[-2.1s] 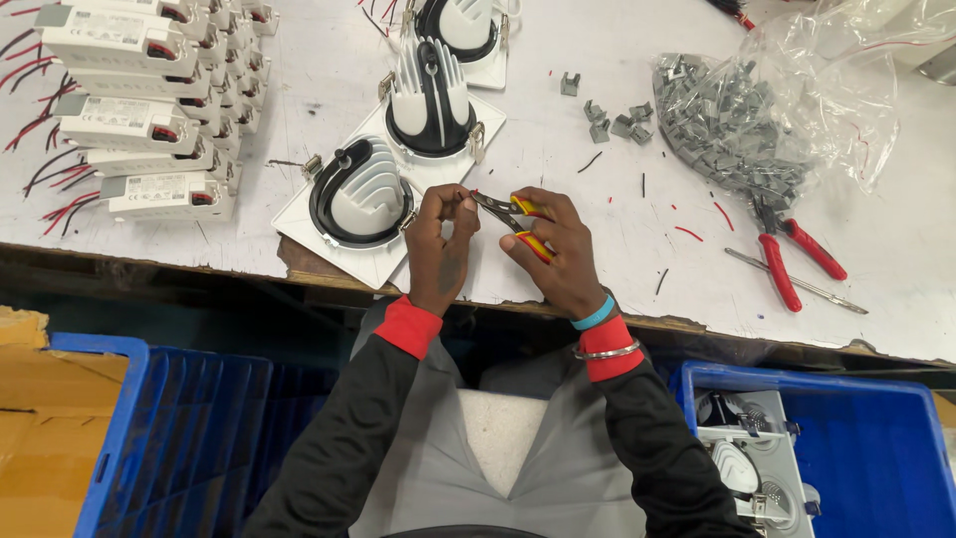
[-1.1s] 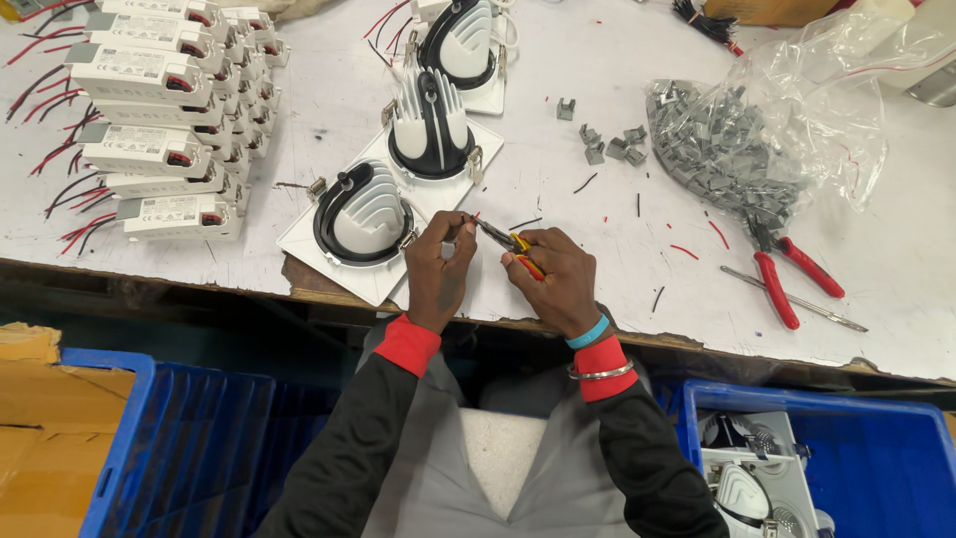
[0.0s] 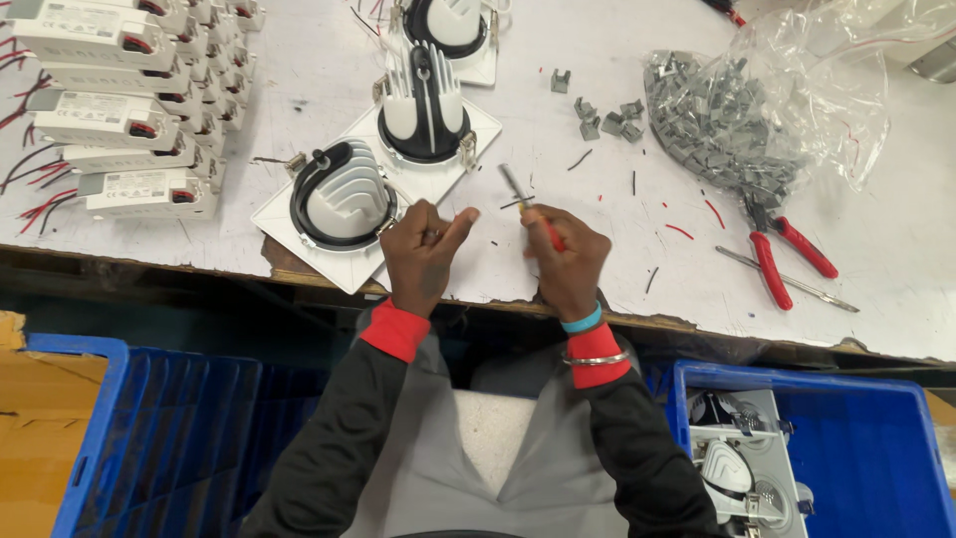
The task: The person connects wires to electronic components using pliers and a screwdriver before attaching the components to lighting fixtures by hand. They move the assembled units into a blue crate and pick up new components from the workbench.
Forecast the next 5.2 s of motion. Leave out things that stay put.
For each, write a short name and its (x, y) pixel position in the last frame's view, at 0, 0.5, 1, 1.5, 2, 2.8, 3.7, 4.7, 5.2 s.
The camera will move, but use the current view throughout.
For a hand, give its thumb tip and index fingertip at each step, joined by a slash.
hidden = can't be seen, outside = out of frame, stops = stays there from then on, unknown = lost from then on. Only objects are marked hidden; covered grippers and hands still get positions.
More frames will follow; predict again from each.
yellow and red handled wire stripper: (532, 214) (526, 229) (511, 216) (515, 224) (518, 230) (522, 232) (578, 201) (566, 198) (566, 198)
light fixture cable with red and black wire ends: (439, 232) (470, 206) (461, 197) (460, 200) (464, 203) (468, 213) (479, 206) (471, 223) (475, 228)
left hand: (474, 220)/(442, 239) (457, 207)/(474, 207) (464, 200)/(466, 202) (468, 204)/(469, 204) (471, 210)/(469, 208) (481, 222)/(468, 215) (484, 214)/(476, 206) (473, 230)/(473, 222) (477, 235)/(477, 226)
right hand: (531, 213)/(534, 229) (519, 250)/(549, 260) (499, 243)/(520, 246) (502, 240)/(524, 242) (507, 244)/(526, 247) (516, 244)/(529, 247) (558, 214)/(588, 206) (503, 234)/(508, 229) (506, 242)/(500, 252)

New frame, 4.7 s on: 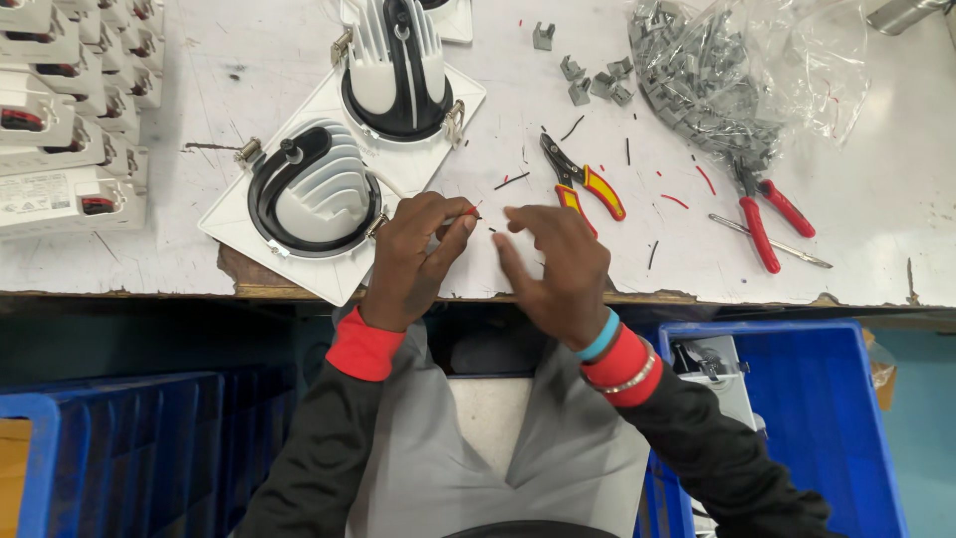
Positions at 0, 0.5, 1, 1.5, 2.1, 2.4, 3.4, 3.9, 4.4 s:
light fixture cable with red and black wire ends: (468, 214) (470, 218) (471, 226) (467, 221) (468, 223) (468, 225) (464, 229) (468, 246) (470, 242)
left hand: (470, 223)/(469, 212) (474, 227)/(472, 216) (474, 235)/(472, 223) (470, 230)/(469, 222) (470, 232)/(469, 222) (469, 233)/(469, 225) (459, 230)/(462, 235) (465, 243)/(460, 248) (465, 242)/(461, 248)
right hand: (509, 228)/(510, 220) (504, 232)/(496, 242) (488, 228)/(484, 238) (495, 239)/(501, 236) (510, 239)/(515, 241) (485, 234)/(488, 241) (496, 232)/(495, 237) (486, 242)/(487, 249) (491, 255)/(492, 241)

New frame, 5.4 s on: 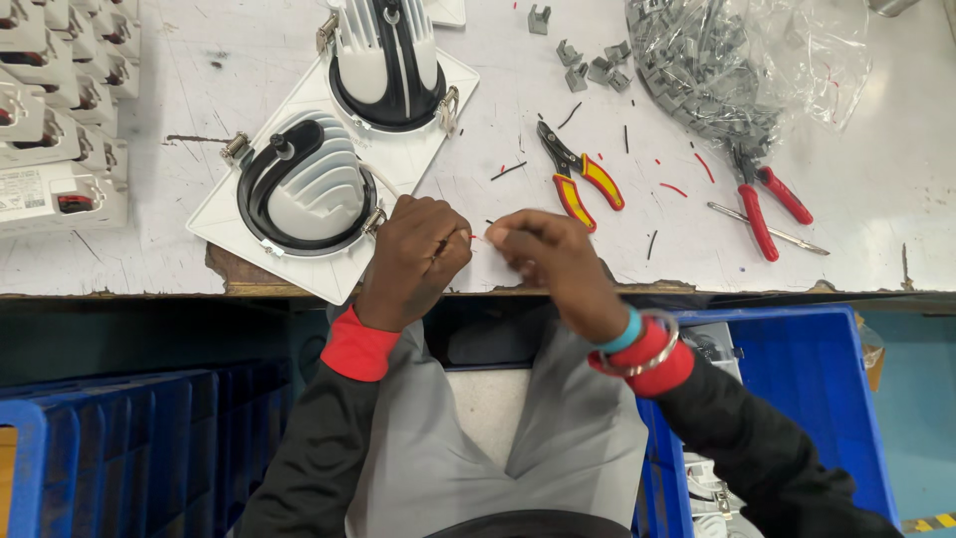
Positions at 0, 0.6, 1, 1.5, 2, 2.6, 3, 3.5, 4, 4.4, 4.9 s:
yellow and red handled wire stripper: (574, 172) (574, 172) (574, 172) (574, 172) (574, 172) (574, 172) (574, 172) (574, 172) (618, 150) (701, 174) (673, 153)
light fixture cable with red and black wire ends: (468, 235) (467, 238) (468, 238) (472, 219) (474, 187) (474, 180) (471, 172) (483, 179) (478, 188) (469, 183) (461, 166)
left hand: (462, 234)/(458, 240) (461, 235)/(456, 240) (464, 237)/(459, 242) (464, 221)/(467, 218) (475, 195)/(469, 190) (477, 184)/(471, 185) (476, 184)/(469, 180) (488, 189)/(484, 181) (477, 197)/(484, 186) (476, 186)/(469, 171) (460, 183)/(460, 160)
right hand: (493, 248)/(493, 237) (500, 237)/(490, 245) (487, 243)/(488, 235) (595, 253)/(579, 268) outside outside outside (617, 230)/(602, 238) (606, 185)/(608, 171) (685, 200)/(692, 182) (668, 189)/(666, 173)

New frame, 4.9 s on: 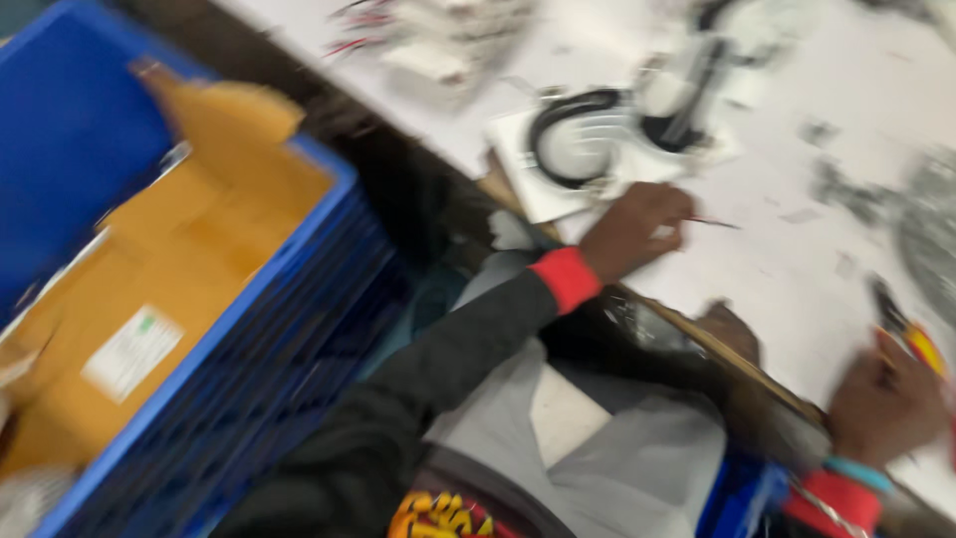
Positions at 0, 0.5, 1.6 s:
yellow and red handled wire stripper: (902, 336) (914, 361) (914, 361)
left hand: (677, 233)/(690, 214) (685, 224)/(691, 208) (685, 245)/(690, 239)
right hand: (877, 362)/(883, 346) (691, 221)/(723, 162) (889, 306)/outside

